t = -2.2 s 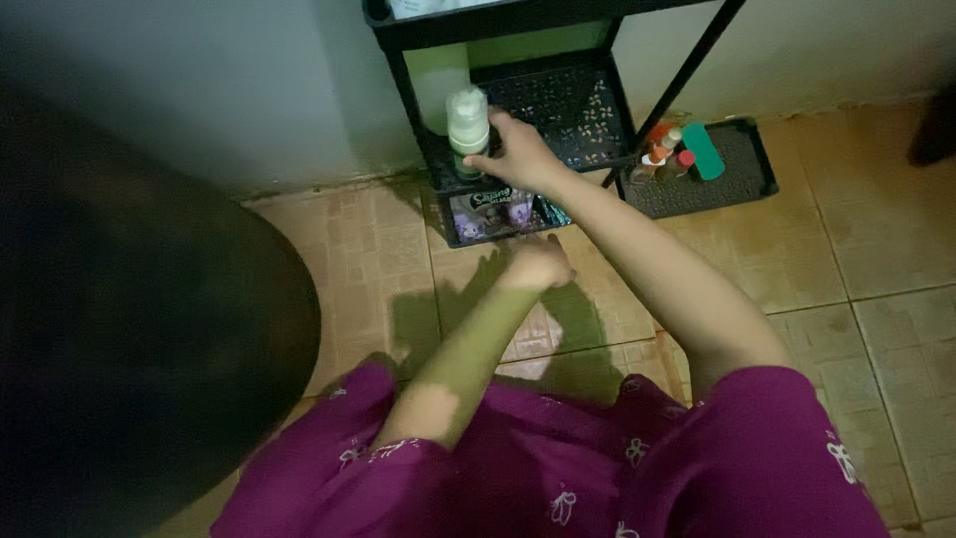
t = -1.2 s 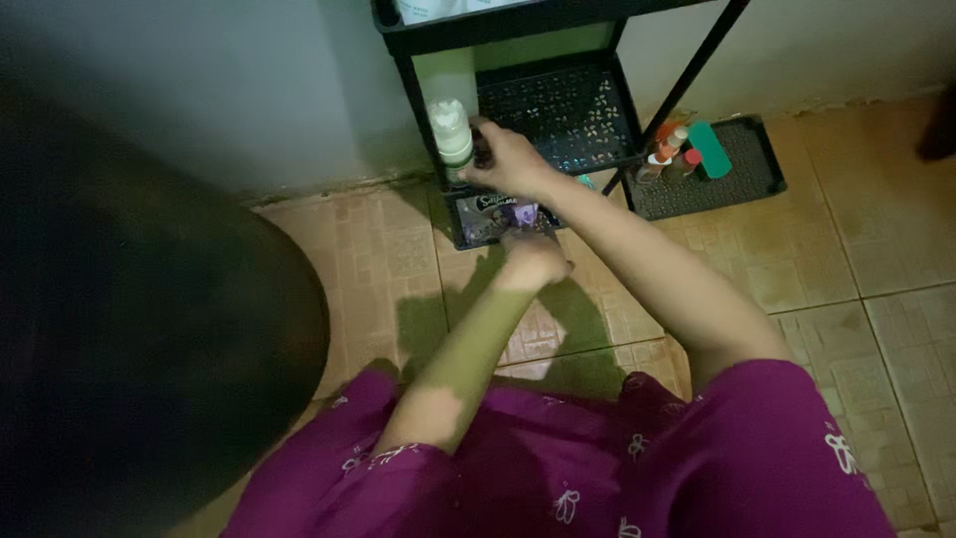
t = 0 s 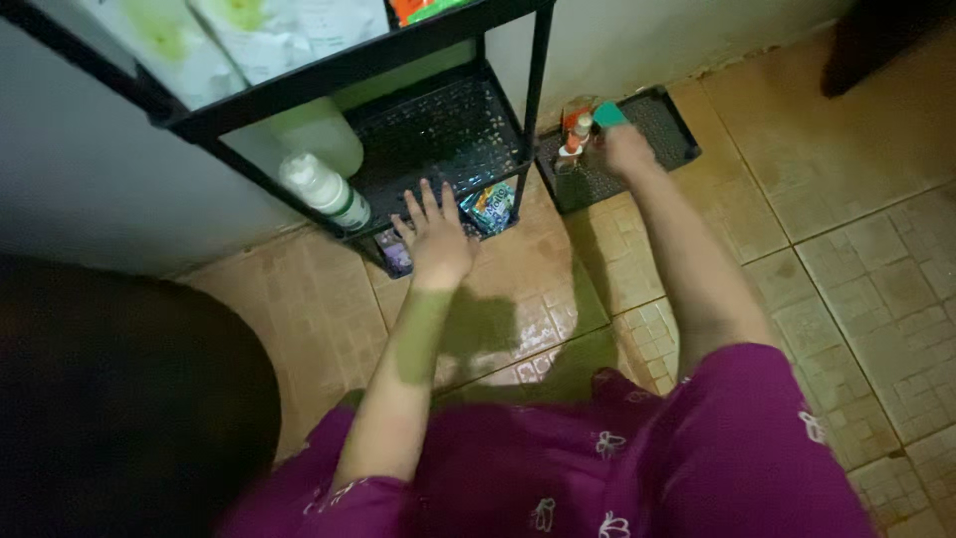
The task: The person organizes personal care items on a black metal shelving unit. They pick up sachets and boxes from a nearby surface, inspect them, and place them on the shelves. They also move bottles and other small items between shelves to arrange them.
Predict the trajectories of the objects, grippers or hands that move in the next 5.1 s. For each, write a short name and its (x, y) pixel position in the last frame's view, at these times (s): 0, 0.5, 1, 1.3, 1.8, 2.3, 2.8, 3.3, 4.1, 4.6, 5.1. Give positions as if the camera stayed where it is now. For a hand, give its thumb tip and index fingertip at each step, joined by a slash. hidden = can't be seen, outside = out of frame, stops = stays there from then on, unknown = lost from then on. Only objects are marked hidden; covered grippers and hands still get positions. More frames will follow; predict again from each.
orange-capped bottle with white collar: (568, 155) (568, 155) (568, 150) (570, 170) (537, 222) (398, 176) (419, 172) (386, 186) (370, 185) stops
left hand: (476, 241)/(441, 184) (468, 242)/(444, 188) (453, 235)/(442, 183) (474, 242)/(440, 182) (485, 245)/(433, 199) (476, 259)/(440, 216) (480, 252)/(438, 221) (485, 252)/(442, 227) (486, 251)/(444, 219) (485, 227)/(456, 202) (482, 220)/(441, 170)
right hand: (596, 147)/(600, 130) (581, 167)/(571, 141) (569, 139)/(579, 140) (573, 174)/(576, 143) (537, 198)/(546, 192) (407, 162)/(400, 137) (426, 184)/(432, 145) (400, 200)/(398, 174) (416, 201)/(406, 170) (523, 169)/(515, 166) (613, 167)/(619, 161)

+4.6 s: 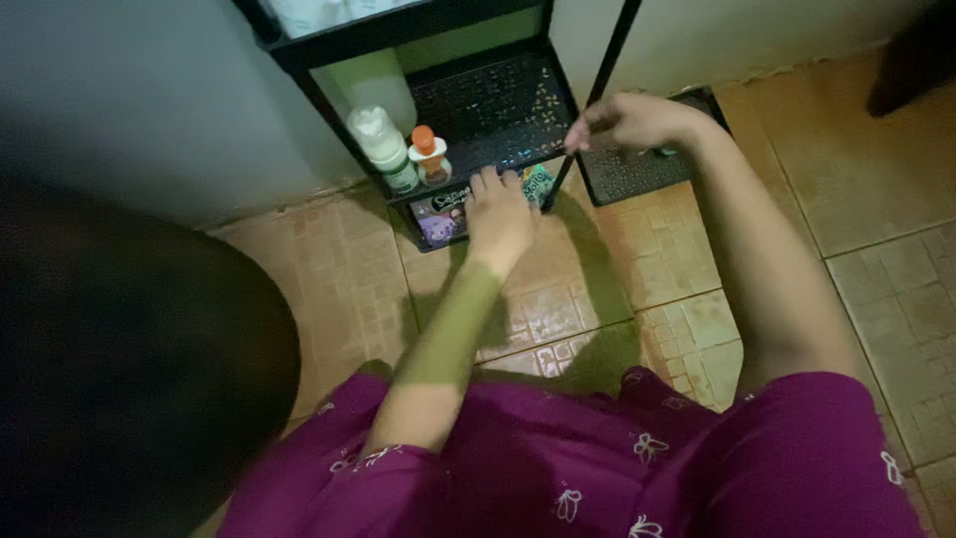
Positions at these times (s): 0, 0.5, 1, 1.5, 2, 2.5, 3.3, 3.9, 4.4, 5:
pale pink bottle with clear cap: (629, 123) (629, 123) (623, 125) (604, 137) (606, 171) (575, 170) (519, 113) (497, 101) (481, 129) (507, 93)
left hand: (536, 208)/(508, 180) (534, 201)/(498, 144) (527, 197)/(502, 161) (528, 198)/(504, 155) (527, 222)/(498, 156) (543, 215)/(501, 159) (540, 222)/(495, 171) (541, 217)/(499, 164) (541, 221)/(502, 168) (542, 225)/(500, 175)
right hand: (585, 150)/(575, 147) (662, 161)/(668, 156) (623, 141)/(633, 100) (605, 134)/(600, 120) (617, 135)/(619, 127) (584, 140)/(577, 115) (517, 97)/(534, 43) (508, 110)/(523, 78) (495, 141)/(493, 101) (510, 127)/(516, 94)

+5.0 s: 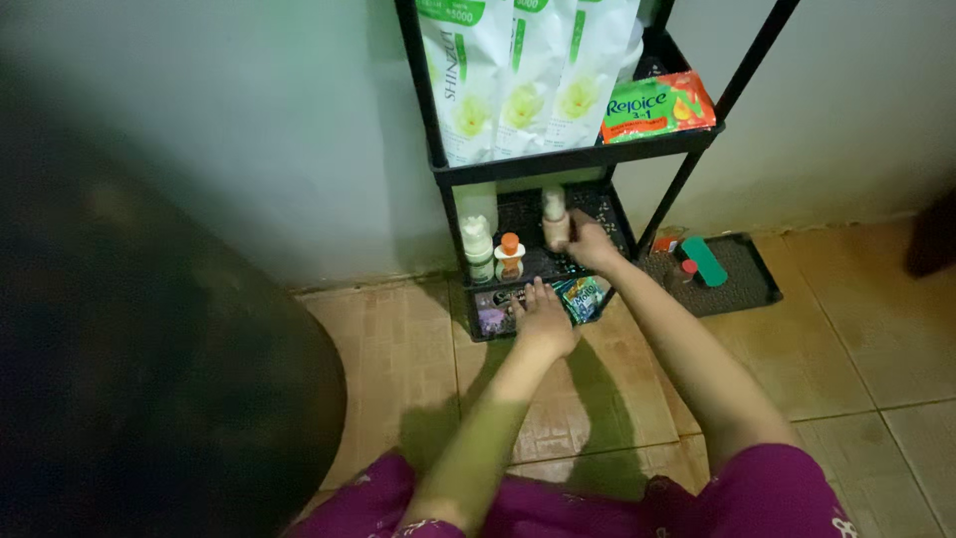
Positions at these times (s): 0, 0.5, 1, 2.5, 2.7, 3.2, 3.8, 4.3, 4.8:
pale pink bottle with clear cap: (556, 220) (518, 225) (507, 226) (501, 236) stops
small red-capped bottle: (683, 273) (683, 273) (683, 273) (683, 273) (683, 273) (671, 270) (672, 279) (622, 286) (557, 260)
left hand: (575, 331)/(543, 283) (576, 335)/(543, 286) (575, 337)/(545, 288) (593, 305)/(560, 257) (593, 302)/(560, 256) (594, 299)/(555, 255) (596, 311)/(555, 262) (604, 326)/(564, 279) (589, 348)/(550, 306)
right hand: (555, 246)/(562, 220) (523, 253)/(526, 218) (526, 254)/(518, 233) (688, 266)/(693, 249) (686, 280)/(695, 254) (656, 273)/(659, 266) (669, 268)/(673, 264) (637, 274)/(626, 261) (569, 249)/(555, 243)

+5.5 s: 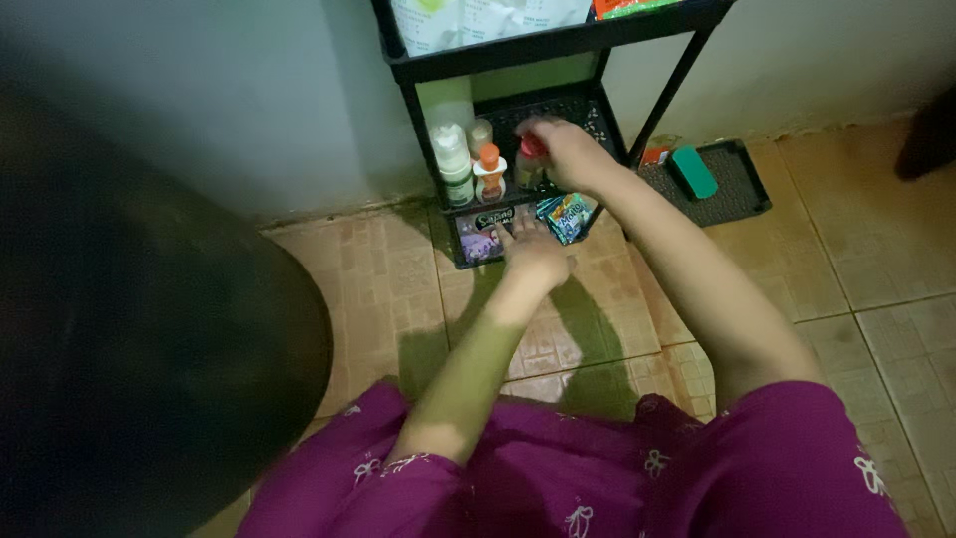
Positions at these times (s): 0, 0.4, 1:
right hand: (529, 162)/(523, 127) (526, 180)/(538, 141) (522, 188)/(522, 154)

